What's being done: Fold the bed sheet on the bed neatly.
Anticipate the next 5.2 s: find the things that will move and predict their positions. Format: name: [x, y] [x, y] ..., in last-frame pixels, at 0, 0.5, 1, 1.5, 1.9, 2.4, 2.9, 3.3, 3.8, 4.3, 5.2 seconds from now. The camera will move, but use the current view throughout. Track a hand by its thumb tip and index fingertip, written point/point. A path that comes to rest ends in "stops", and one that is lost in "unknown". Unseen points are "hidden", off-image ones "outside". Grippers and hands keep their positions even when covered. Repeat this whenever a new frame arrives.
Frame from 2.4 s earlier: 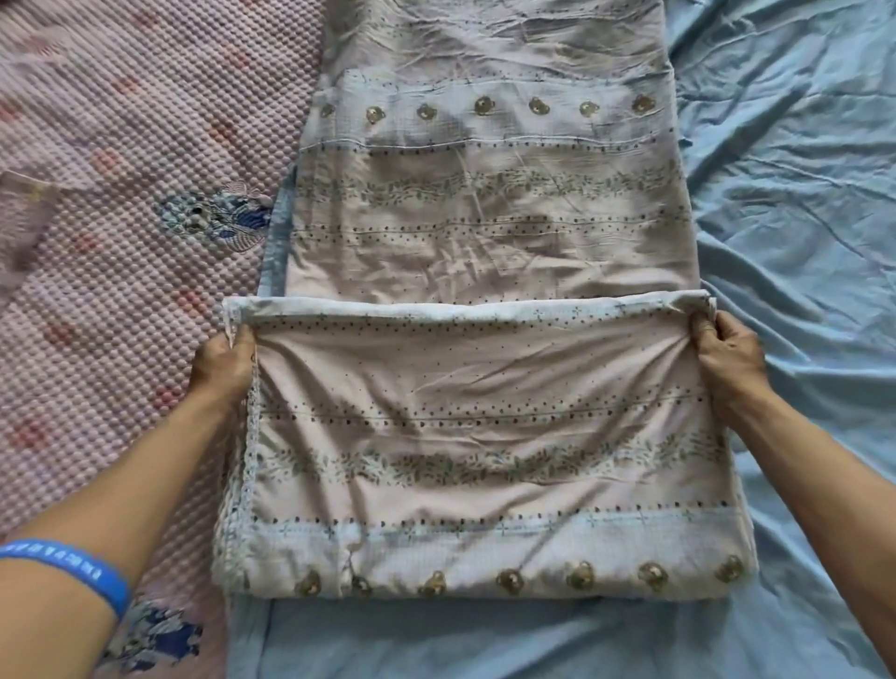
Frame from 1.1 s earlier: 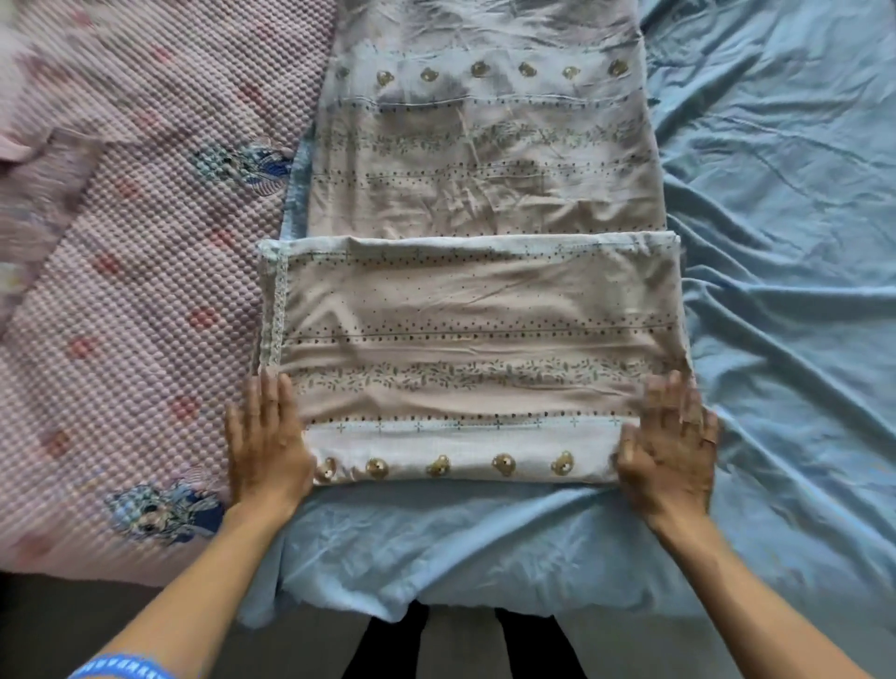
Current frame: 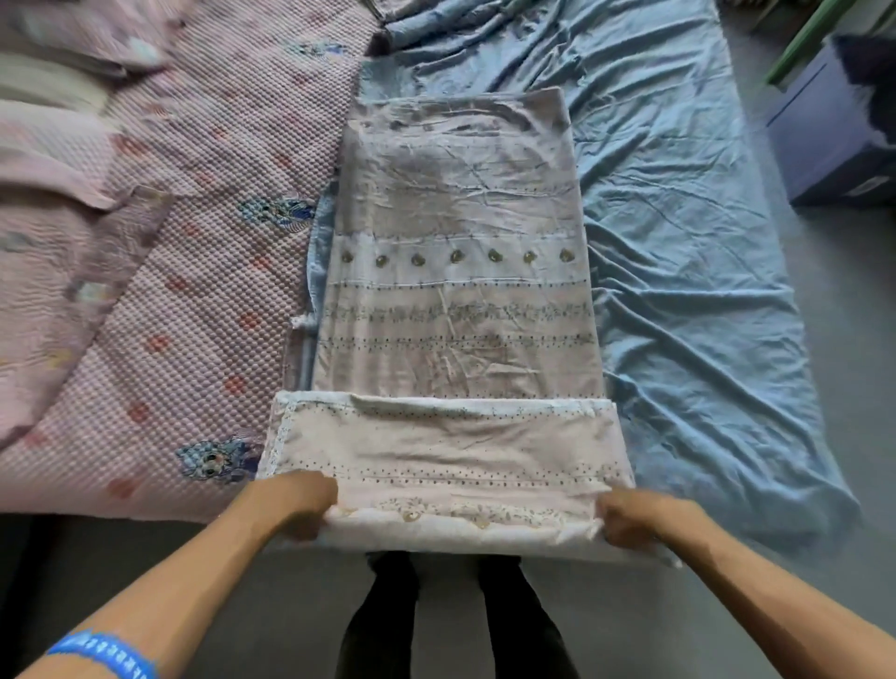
pink teddy-bear patterned bed sheet: [455, 357] [453, 321] [453, 296] [451, 288] [450, 274] [456, 281] [453, 283] [454, 297] [457, 294] [447, 298] [448, 294]
left hand: [307, 516]/[318, 503] [314, 333]/[310, 334] [326, 287]/[320, 282] [308, 261]/[309, 272] [306, 247]/[316, 257] [385, 349]/[377, 317] [311, 400]/[291, 368] [315, 427]/[304, 422] [278, 418]/[288, 403] [279, 395]/[280, 425] [311, 368]/[296, 343]
right hand: [604, 526]/[608, 526] [590, 325]/[603, 328] [597, 276]/[589, 284] [579, 264]/[583, 278] [585, 251]/[584, 261] [452, 319]/[459, 290] [551, 365]/[566, 340] [539, 406]/[554, 374] [444, 416]/[433, 398] [432, 435]/[413, 398] [513, 381]/[529, 353]

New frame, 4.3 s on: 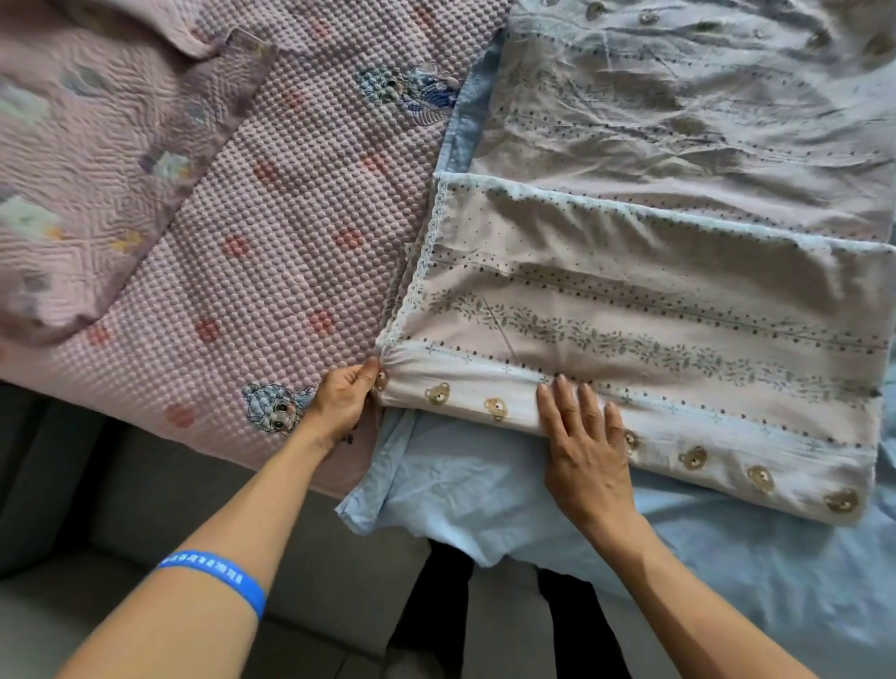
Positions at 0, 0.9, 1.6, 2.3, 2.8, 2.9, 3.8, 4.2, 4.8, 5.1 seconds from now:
pink teddy-bear patterned bed sheet: [658, 266] [643, 257] [665, 252] [715, 430] [647, 334] [645, 337] [638, 303] [579, 305] [560, 309] [568, 301]
left hand: [382, 355]/[378, 395] [423, 321]/[408, 281] [490, 378]/[501, 376] [493, 409]/[492, 401] [514, 212]/[517, 196] [493, 217]/[505, 204] [465, 376]/[432, 365] [444, 376]/[428, 365] [394, 363]/[388, 378] [408, 315]/[403, 342]
right hand: [572, 453]/[552, 393] [711, 409]/[742, 371] [791, 467]/[769, 466] outside [880, 268]/[865, 258] [883, 286]/[858, 259] [467, 268]/[470, 249] [445, 236]/[428, 222] [455, 214]/[441, 160] [464, 217]/[455, 167]

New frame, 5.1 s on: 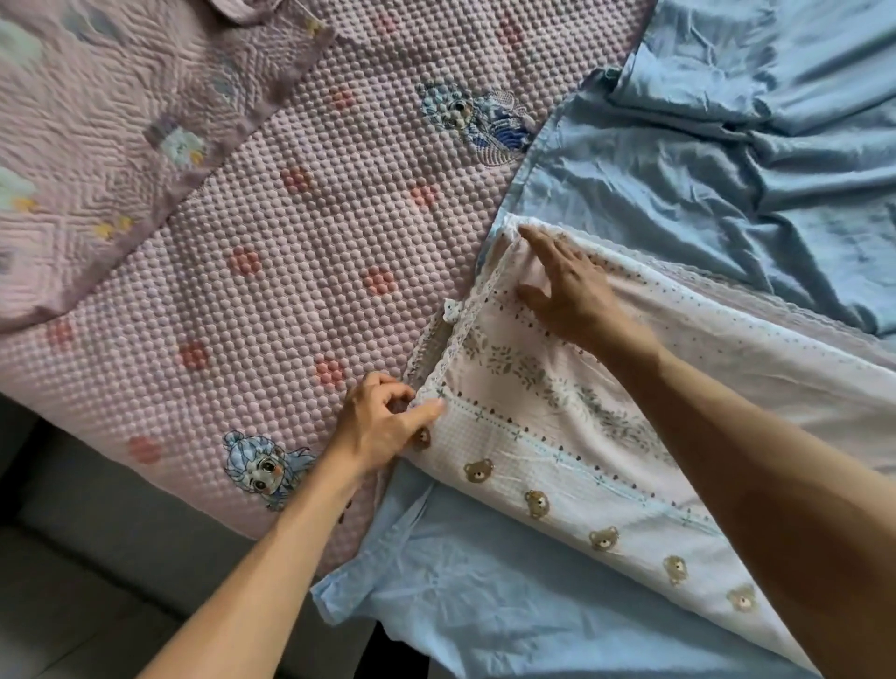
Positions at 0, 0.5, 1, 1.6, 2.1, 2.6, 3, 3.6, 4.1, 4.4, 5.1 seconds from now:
pink teddy-bear patterned bed sheet: [630, 427] [677, 413] [651, 428] [698, 423] [718, 419] [739, 458] [761, 460] [848, 521] hidden hidden [789, 671]
left hand: [445, 407]/[427, 420] [472, 234]/[469, 227] [642, 307]/[637, 272] [780, 438]/[800, 391] [885, 433]/outside [854, 392]/[843, 355] outside outside unknown
right hand: [522, 289]/[523, 228] [603, 320]/[628, 277] outside [850, 419]/[881, 375] outside [886, 554]/[869, 539] [883, 535]/[845, 514] outside unknown

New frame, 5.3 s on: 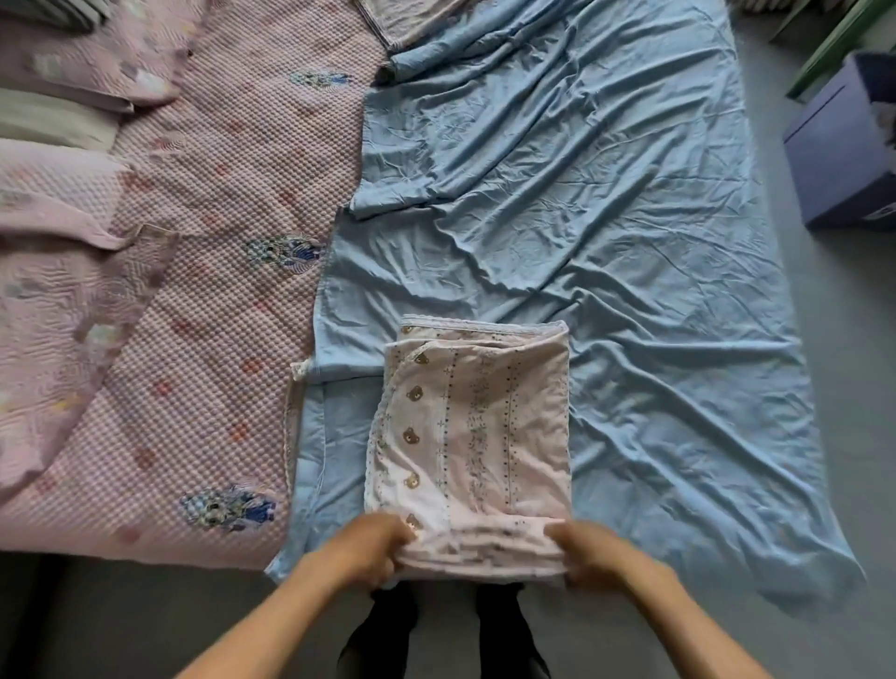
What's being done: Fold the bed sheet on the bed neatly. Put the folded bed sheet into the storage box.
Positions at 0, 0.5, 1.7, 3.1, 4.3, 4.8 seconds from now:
pink teddy-bear patterned bed sheet: [473, 448] [481, 397] [478, 380] [486, 392] outside outside
left hand: [390, 544]/[396, 541] [407, 366]/[399, 380] [464, 353]/[449, 323] [420, 389]/[412, 388] outside outside
right hand: [573, 561]/[560, 543] [553, 372]/[559, 379] [506, 343]/[524, 319] [545, 389]/[550, 399] outside outside

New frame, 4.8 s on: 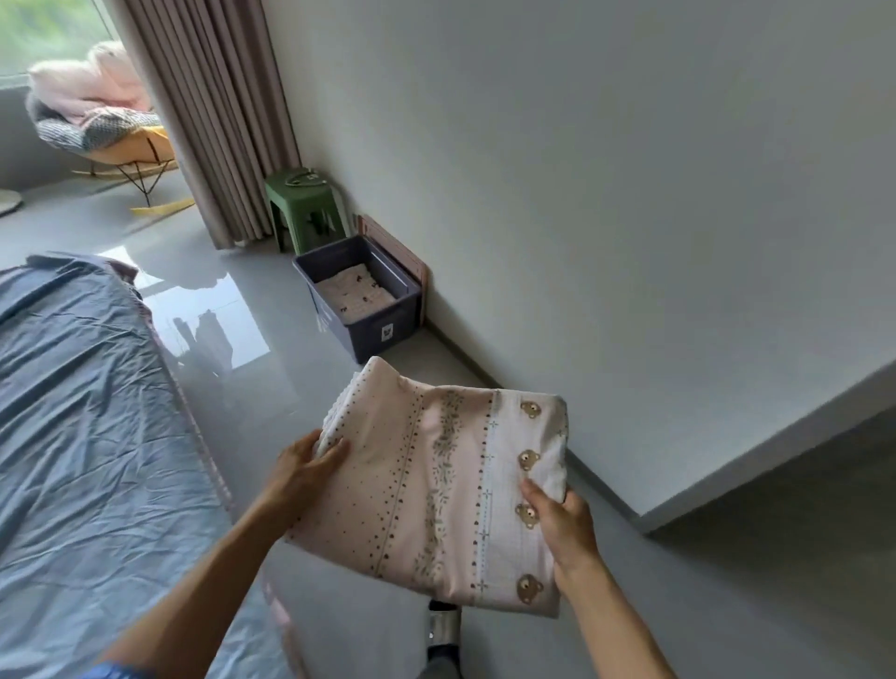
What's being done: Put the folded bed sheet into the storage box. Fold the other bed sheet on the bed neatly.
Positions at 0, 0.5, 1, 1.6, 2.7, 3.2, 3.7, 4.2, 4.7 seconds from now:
pink teddy-bear patterned bed sheet: [437, 487] [414, 307] [361, 225] [332, 187] [355, 288] [355, 304] [349, 280] stops
left hand: [349, 432]/[349, 439] [352, 268]/[350, 278] [312, 197]/[311, 207] [303, 161]/[303, 167] [339, 268]/[341, 270] [334, 286]/[333, 287] [336, 229]/[345, 225] [350, 156]/[366, 142] [365, 172]/[401, 153]
right hand: [519, 476]/[521, 476] [462, 309]/[465, 314] [401, 227]/[403, 231] [358, 198]/[365, 208] [368, 305]/[371, 305] [370, 320]/[376, 322] [351, 248]/[366, 254] [364, 157]/[385, 170] [353, 165]/[362, 196]

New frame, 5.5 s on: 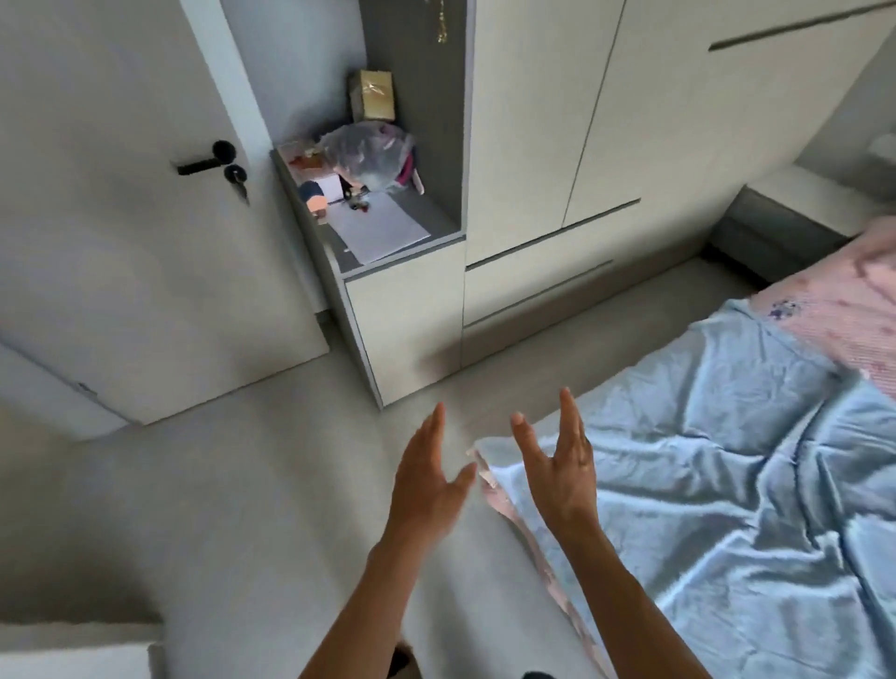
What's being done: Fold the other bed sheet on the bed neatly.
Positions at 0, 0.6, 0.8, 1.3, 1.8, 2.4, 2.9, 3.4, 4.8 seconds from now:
light blue bed sheet: [742, 504] [742, 504] [742, 504] [742, 504] [742, 504] [742, 504] [742, 504] [722, 537] [792, 474]
left hand: [472, 457]/[436, 399] [583, 292]/[591, 249] [617, 257]/[633, 216] [709, 236]/[743, 214] [826, 304]/[880, 303] [816, 376]/[864, 405] [643, 427]/[664, 458] [565, 459]/[570, 485] [767, 345]/[773, 343]
right hand: [514, 417]/[561, 385] [626, 272]/[669, 284] [658, 236]/[701, 252] [739, 239]/[781, 268] [858, 310]/[890, 355] [794, 374]/[781, 416] [599, 442]/[584, 470] [511, 470]/[499, 471] [721, 355]/[720, 359]

